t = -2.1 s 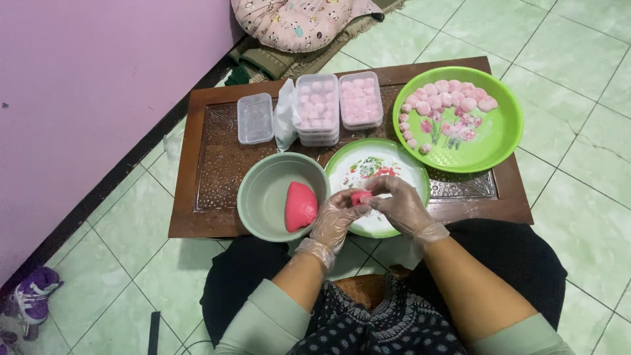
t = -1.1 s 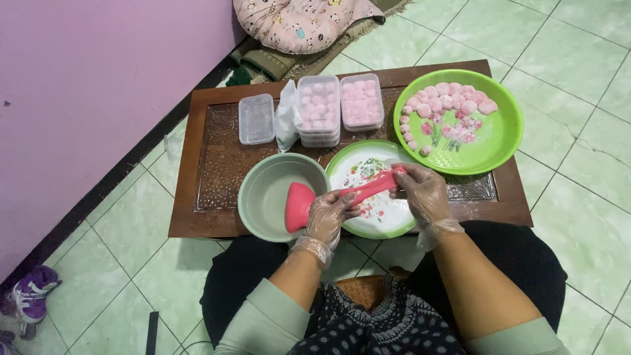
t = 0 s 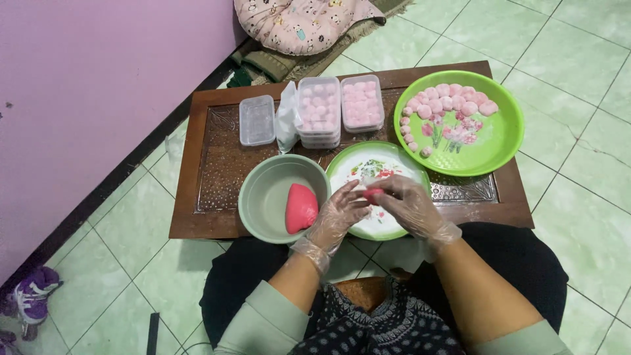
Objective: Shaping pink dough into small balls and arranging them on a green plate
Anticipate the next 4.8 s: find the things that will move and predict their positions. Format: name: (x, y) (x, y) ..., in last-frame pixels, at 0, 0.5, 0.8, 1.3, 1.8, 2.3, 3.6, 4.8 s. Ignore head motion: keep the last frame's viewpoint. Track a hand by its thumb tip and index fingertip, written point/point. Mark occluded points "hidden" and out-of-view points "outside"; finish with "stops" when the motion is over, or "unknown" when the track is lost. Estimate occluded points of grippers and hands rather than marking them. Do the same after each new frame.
small pink dough ball: (373, 195) (363, 198) (366, 198) (368, 194) (372, 193) (359, 197) (368, 208) (365, 207)
left hand: (360, 208)/(356, 180) (361, 201)/(360, 194) (367, 208)/(357, 188) (361, 201)/(356, 193) (363, 204)/(361, 196) (353, 200)/(352, 194) (365, 210)/(361, 206) (359, 203)/(355, 199)
right hand: (371, 196)/(368, 187) (362, 209)/(362, 186) (364, 198)/(362, 188) (382, 185)/(379, 177) (382, 181)/(394, 174) (379, 196)/(373, 176) (361, 216)/(357, 198) (352, 223)/(354, 184)

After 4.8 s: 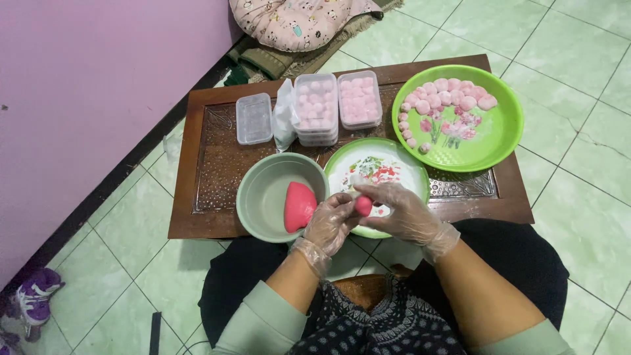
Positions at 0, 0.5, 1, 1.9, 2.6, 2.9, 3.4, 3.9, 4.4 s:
small pink dough ball: (363, 205) (368, 205) (369, 204) (330, 219) (335, 212) (315, 221) (336, 216) (317, 218) (331, 211)
left hand: (357, 202)/(353, 197) (360, 205)/(356, 202) (362, 205)/(359, 201) (291, 182)/(337, 161) (285, 190)/(332, 168) (271, 188)/(309, 162) (341, 209)/(337, 189) (269, 189)/(308, 163) (300, 185)/(340, 170)
right hand: (350, 223)/(351, 183) (353, 212)/(354, 193) (354, 209)/(355, 193) (336, 247)/(328, 184) (334, 251)/(329, 194) (323, 280)/(312, 221) (331, 244)/(325, 195) (327, 275)/(318, 222) (332, 253)/(329, 198)

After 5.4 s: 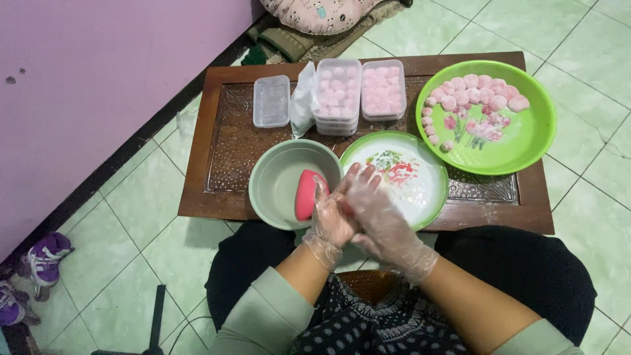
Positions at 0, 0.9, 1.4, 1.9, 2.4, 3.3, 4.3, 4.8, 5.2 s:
small pink dough ball: (348, 208) (394, 201) (392, 203) (401, 203) (398, 207) (401, 203) (399, 206) (409, 204) (404, 202)
left hand: (312, 181)/(356, 162) (318, 177)/(333, 173) (321, 176)/(335, 171) (322, 177)/(335, 172) (327, 177)/(338, 173) stops
right hand: (346, 239)/(341, 192) (396, 207)/(392, 198) (384, 217)/(385, 206) (404, 211)/(400, 208) (395, 217)/(395, 206) (399, 213)/(397, 205) (401, 210)/(400, 206) stops

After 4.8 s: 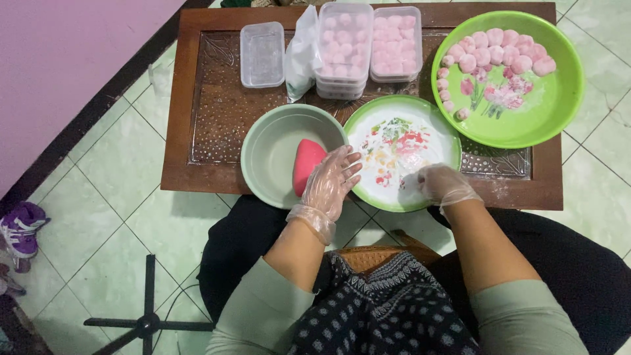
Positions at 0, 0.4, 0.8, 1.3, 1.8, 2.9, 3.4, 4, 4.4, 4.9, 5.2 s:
small pink dough ball: (421, 178) (416, 177) (416, 177) (418, 179) hidden (427, 165) (456, 159) (509, 77) (465, 63) stops
left hand: (337, 153)/(350, 147) (339, 154)/(349, 148) (340, 153)/(349, 148) (341, 153)/(350, 148) (338, 153)/(350, 147) (336, 153)/(348, 146) (345, 172)/(350, 155) (343, 169)/(352, 170) (342, 175)/(352, 170) (339, 174)/(349, 173) (353, 169)/(362, 163)
right hand: (421, 189)/(417, 183) (418, 187)/(416, 179) (416, 189)/(414, 183) (418, 188)/(415, 183) (415, 180)/(415, 173) (430, 166)/(424, 158) (467, 163)/(451, 164) (507, 76)/(507, 68) (480, 67)/(473, 54) (485, 61)/(479, 66) (483, 61)/(476, 51)

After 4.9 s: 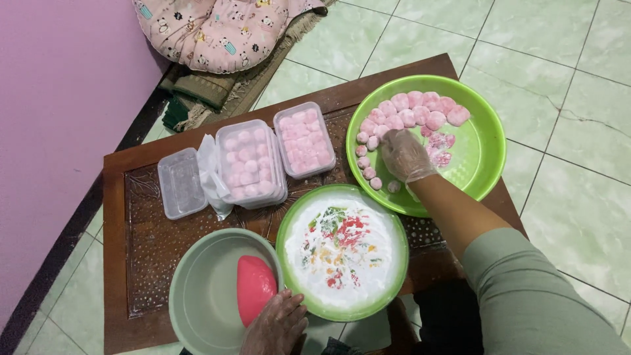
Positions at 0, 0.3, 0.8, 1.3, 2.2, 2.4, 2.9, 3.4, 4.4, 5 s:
large lump of pink dough: (255, 287) (255, 287) (255, 287) (255, 287) (250, 304) (242, 314) (234, 335) (240, 333) outside outside
left hand: (273, 306)/(288, 294) (277, 307)/(290, 292) (278, 309)/(291, 292) (219, 298)/(227, 286) (203, 342)/(193, 326) (202, 334)/(192, 329) outside/(142, 344) (239, 325)/(245, 323) outside/(242, 336) outside
right hand: (386, 143)/(383, 147) (384, 143)/(374, 135) (383, 135)/(370, 133) (291, 295)/(310, 289) (227, 304)/(235, 286) (221, 313)/(224, 300) (219, 325)/(221, 310) (215, 337)/(217, 318) outside/(214, 353) outside

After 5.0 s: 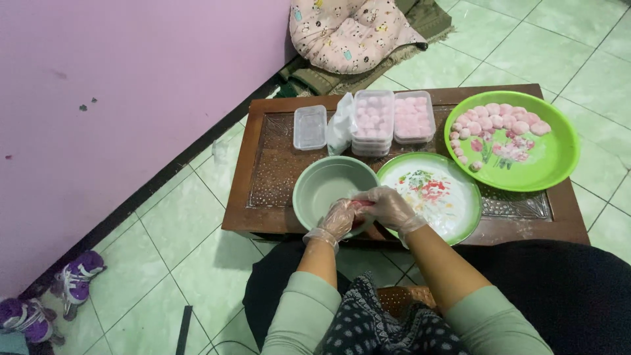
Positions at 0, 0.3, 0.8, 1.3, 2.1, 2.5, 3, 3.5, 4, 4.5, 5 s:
large lump of pink dough: (357, 216) (355, 217) (358, 217) (357, 219) (356, 212) (363, 200) stops
small piece of pink dough: hidden hidden (365, 201) (366, 205) (365, 226) (442, 209) (450, 214) (442, 198) (437, 196) (443, 189) (428, 177)
left hand: (356, 203)/(354, 212) (353, 195)/(360, 199) (363, 205)/(363, 207) (357, 201)/(357, 217) (359, 199)/(353, 210) (373, 194)/(365, 187) (459, 221)/(449, 205) (445, 199)/(436, 195) (426, 200)/(425, 197) (417, 193)/(417, 192) (424, 184)/(420, 177)
right hand: (351, 217)/(349, 199) (355, 203)/(349, 195) (366, 205)/(363, 197) (361, 213)/(356, 205) (362, 234)/(366, 233) (438, 219)/(435, 177) (459, 236)/(462, 194) (444, 201)/(438, 190) (448, 189)/(447, 186) (469, 176)/(469, 174) (437, 191)/(437, 177)

